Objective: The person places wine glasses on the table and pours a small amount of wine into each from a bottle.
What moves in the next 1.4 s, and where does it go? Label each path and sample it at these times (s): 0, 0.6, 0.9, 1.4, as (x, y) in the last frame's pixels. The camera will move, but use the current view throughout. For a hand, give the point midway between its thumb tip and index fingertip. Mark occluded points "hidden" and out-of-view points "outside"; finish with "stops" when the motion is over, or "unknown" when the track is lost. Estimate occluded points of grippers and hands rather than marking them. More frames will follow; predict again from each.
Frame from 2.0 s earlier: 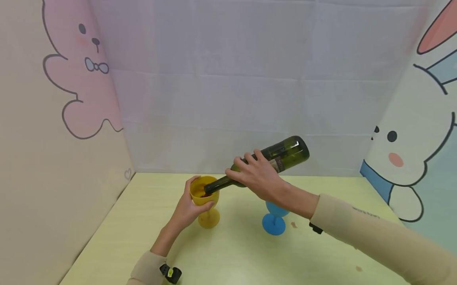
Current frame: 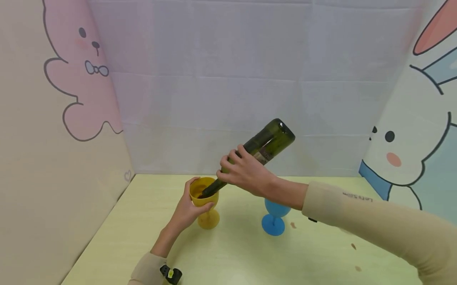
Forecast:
green glass wine bottle: (254, 154) (254, 154) (258, 158) (264, 160)

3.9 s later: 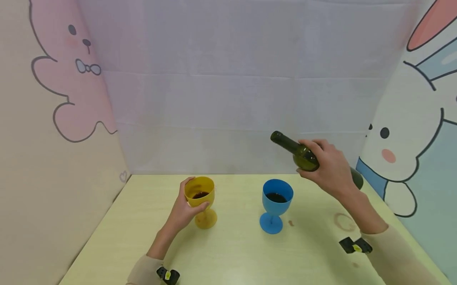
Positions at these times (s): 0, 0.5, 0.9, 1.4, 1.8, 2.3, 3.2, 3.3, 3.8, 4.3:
green glass wine bottle: (321, 163) (333, 171) (343, 182) (351, 189) (356, 192) (358, 196) (363, 198) stops
right hand: (298, 157) (317, 164) (330, 168) (346, 171) (356, 176) (359, 180) (375, 182) (378, 181) (371, 184) (334, 194)

